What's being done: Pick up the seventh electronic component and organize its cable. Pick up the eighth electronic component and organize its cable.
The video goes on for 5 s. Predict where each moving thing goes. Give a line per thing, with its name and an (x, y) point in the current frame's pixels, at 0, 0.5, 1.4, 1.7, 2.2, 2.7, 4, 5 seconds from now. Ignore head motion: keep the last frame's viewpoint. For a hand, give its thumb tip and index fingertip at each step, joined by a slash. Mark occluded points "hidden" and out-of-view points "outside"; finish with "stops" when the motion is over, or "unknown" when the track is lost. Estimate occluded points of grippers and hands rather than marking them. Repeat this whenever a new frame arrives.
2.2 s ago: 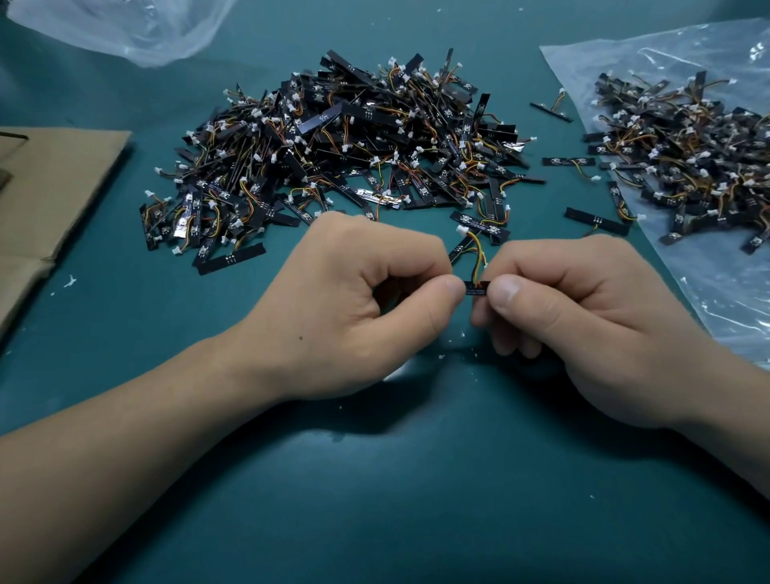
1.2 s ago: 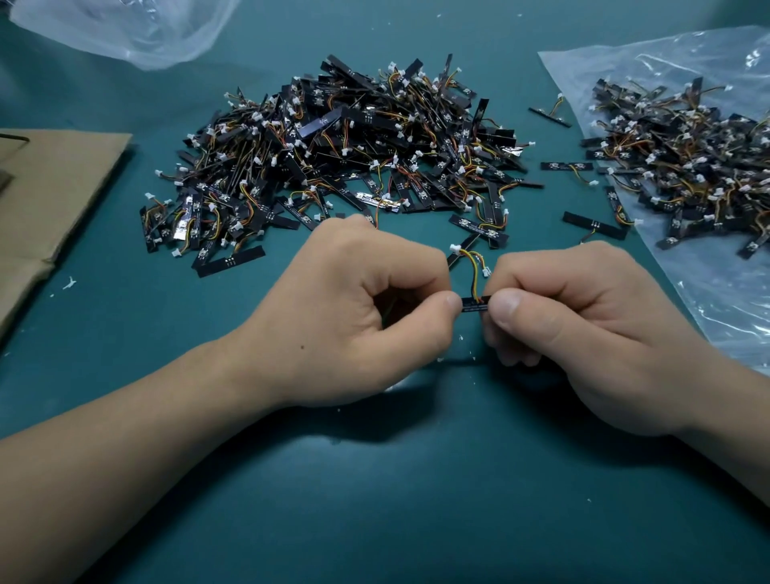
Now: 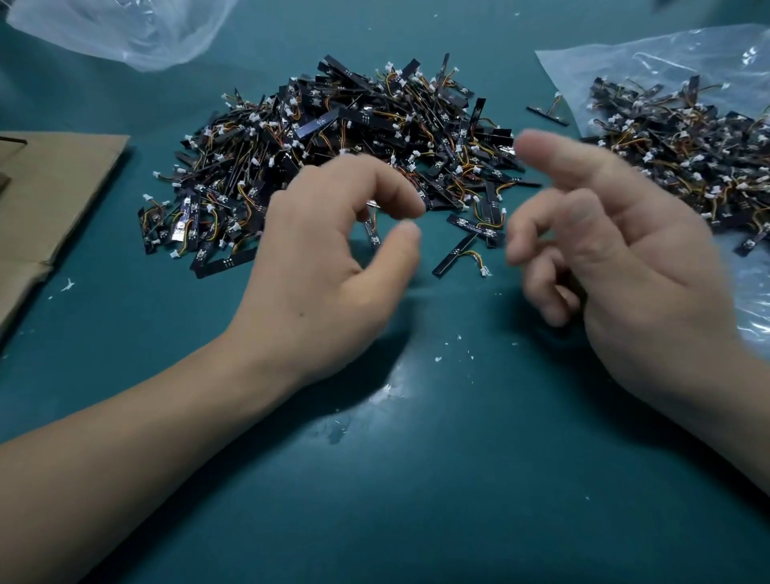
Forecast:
black circuit strip with orange wires and white plug: (455, 254) (458, 251) (455, 261) (466, 270) (468, 284) (466, 294) (462, 285) hidden
left hand: (407, 223)/(415, 213) (456, 275)/(448, 259) (437, 266)/(444, 246) (443, 265)/(443, 286) (441, 273)/(431, 304) (437, 282)/(422, 314) (434, 269)/(432, 314) (423, 263)/(426, 237)
right hand: (554, 193)/(512, 162) (523, 223)/(507, 208) (473, 268)/(469, 288) (479, 268)/(483, 300) (482, 280)/(487, 310) (480, 291)/(488, 322) (481, 282)/(480, 315) (484, 264)/(459, 247)

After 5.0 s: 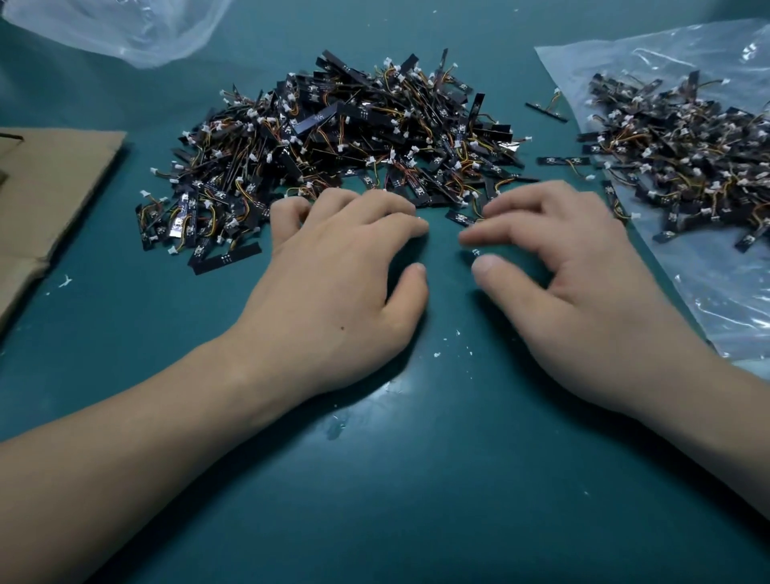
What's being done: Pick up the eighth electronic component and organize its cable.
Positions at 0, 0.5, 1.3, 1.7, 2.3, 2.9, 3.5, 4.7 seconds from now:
black circuit strip with orange wires and white plug: (463, 219) (471, 231) (451, 264) (439, 284) (473, 263) (458, 265) (465, 284) (465, 268)
left hand: (422, 259)/(425, 233) (423, 257)/(442, 195) (439, 258)/(440, 265) (433, 278)/(451, 274) (450, 271)/(447, 256) (439, 265)/(424, 287) (454, 273)/(444, 286) (429, 263)/(440, 283)
right hand: (483, 259)/(458, 242) (490, 261)/(464, 237) (443, 302)/(450, 288) (465, 286)/(461, 222) (493, 253)/(489, 274) (478, 257)/(462, 270) (474, 257)/(483, 284) (476, 275)/(472, 304)

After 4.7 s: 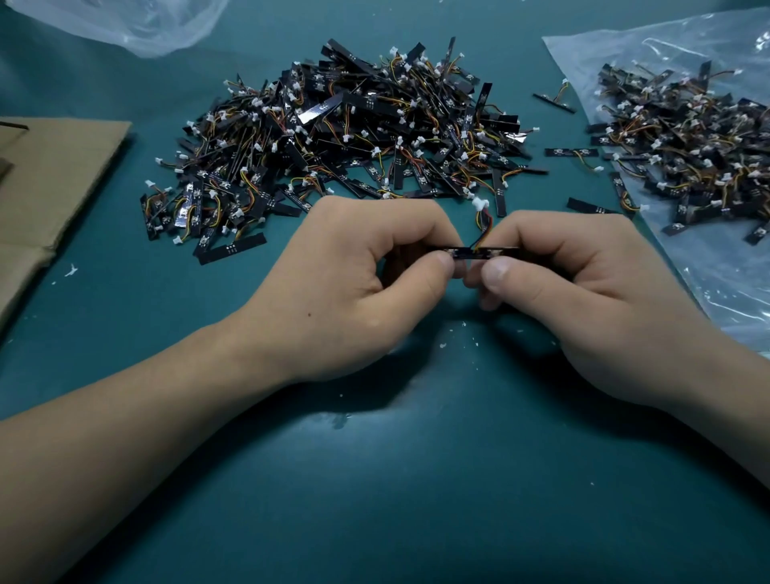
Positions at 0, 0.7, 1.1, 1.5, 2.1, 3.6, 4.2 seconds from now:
black circuit strip with orange wires and white plug: (474, 253) (470, 274) (469, 280) (469, 286) (465, 285) hidden hidden
left hand: (435, 252)/(446, 273) (440, 272)/(445, 291) (438, 282)/(430, 304) (433, 287)/(422, 304) (427, 284)/(411, 295) (389, 197)/(418, 235) (381, 255)/(441, 240)
right hand: (483, 264)/(478, 294) (482, 288)/(476, 315) (477, 291)/(483, 322) (479, 294)/(489, 325) (474, 293)/(485, 323) (542, 210)/(497, 202) (473, 272)/(465, 250)

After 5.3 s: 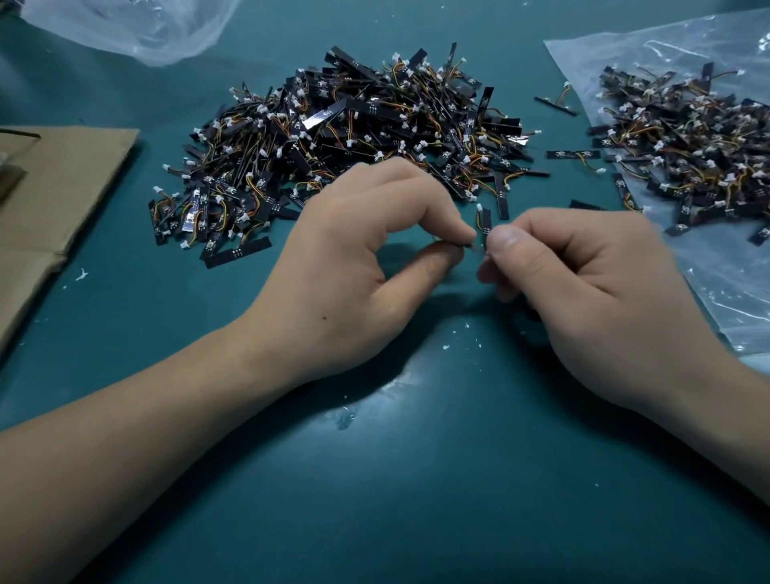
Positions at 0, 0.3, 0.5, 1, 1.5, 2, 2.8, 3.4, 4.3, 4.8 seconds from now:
black circuit strip with orange wires and white plug: (470, 246) (470, 234) (462, 252) (483, 256) (475, 288) (476, 289) (476, 285) (475, 283) hidden hidden
black circuit strip with orange wires and white plug: (486, 226) (486, 226) (486, 226) (486, 226) (486, 226) (486, 226) (486, 226) (486, 226) (486, 226) (455, 276)
left hand: (448, 238)/(453, 236) (442, 230)/(439, 213) (454, 260)/(442, 291) (453, 239)/(449, 280) (427, 293)/(398, 318) (427, 288)/(398, 312) (428, 285)/(400, 313) (424, 287)/(395, 313) (407, 235)/(436, 239) (447, 245)/(459, 234)
right hand: (498, 231)/(490, 285) (500, 229)/(502, 275) (490, 242)/(495, 288) (477, 275)/(475, 312) (485, 299)/(499, 340) (480, 300)/(496, 338) (483, 297)/(480, 340) (479, 293)/(478, 338) (486, 263)/(471, 235) (495, 279)/(462, 279)

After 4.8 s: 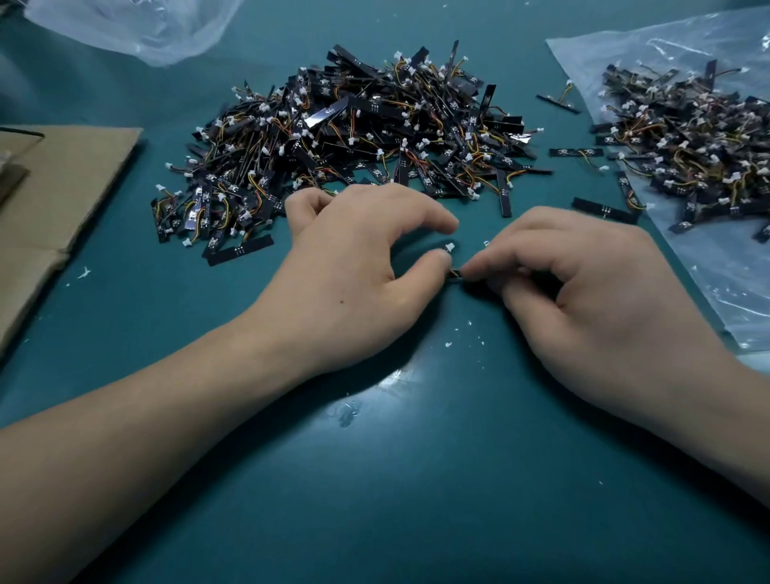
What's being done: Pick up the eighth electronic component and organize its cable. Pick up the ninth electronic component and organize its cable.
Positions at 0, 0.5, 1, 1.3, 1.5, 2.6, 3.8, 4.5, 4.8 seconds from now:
black circuit strip with orange wires and white plug: (458, 273) (479, 247) (480, 265) (480, 263) (479, 271) hidden hidden hidden hidden
black circuit strip with orange wires and white plug: hidden hidden hidden hidden hidden hidden hidden (443, 246) (469, 232)
black circuit strip with thin wires and white plug: (604, 211) (604, 211) (604, 211) (604, 211) (604, 211) (604, 211) (526, 223) (481, 302) (481, 302)
left hand: (449, 242)/(462, 232) (460, 232)/(459, 259) (464, 252)/(465, 286) (464, 251)/(465, 285) (464, 255)/(464, 291) (406, 212)/(426, 203) (412, 224)/(441, 224) (432, 219)/(428, 176) (452, 235)/(440, 195)
right hand: (498, 277)/(465, 277) (484, 262)/(482, 291) (482, 278)/(477, 306) (486, 277)/(478, 307) (491, 279)/(483, 309) (454, 307)/(424, 285) (445, 315)/(441, 270) (489, 263)/(481, 196) (477, 256)/(481, 284)

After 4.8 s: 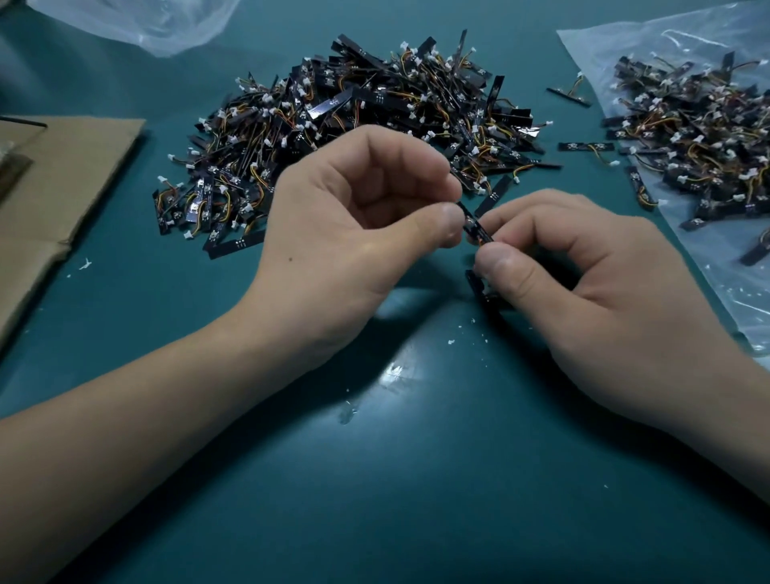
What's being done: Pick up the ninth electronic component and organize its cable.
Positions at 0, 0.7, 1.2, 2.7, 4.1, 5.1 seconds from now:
black circuit strip with orange wires and white plug: (474, 228) (486, 238) (490, 249) (492, 264) (495, 303) hidden
left hand: (456, 230)/(444, 189) (454, 222)/(436, 274) (466, 248)/(431, 310) (475, 269)/(474, 317) (469, 273)/(440, 324) (469, 301)/(495, 297)
right hand: (481, 252)/(485, 281) (507, 247)/(485, 272) (504, 256)/(499, 285) (494, 270)/(484, 304) (510, 297)/(554, 347) (535, 246)/(499, 216)

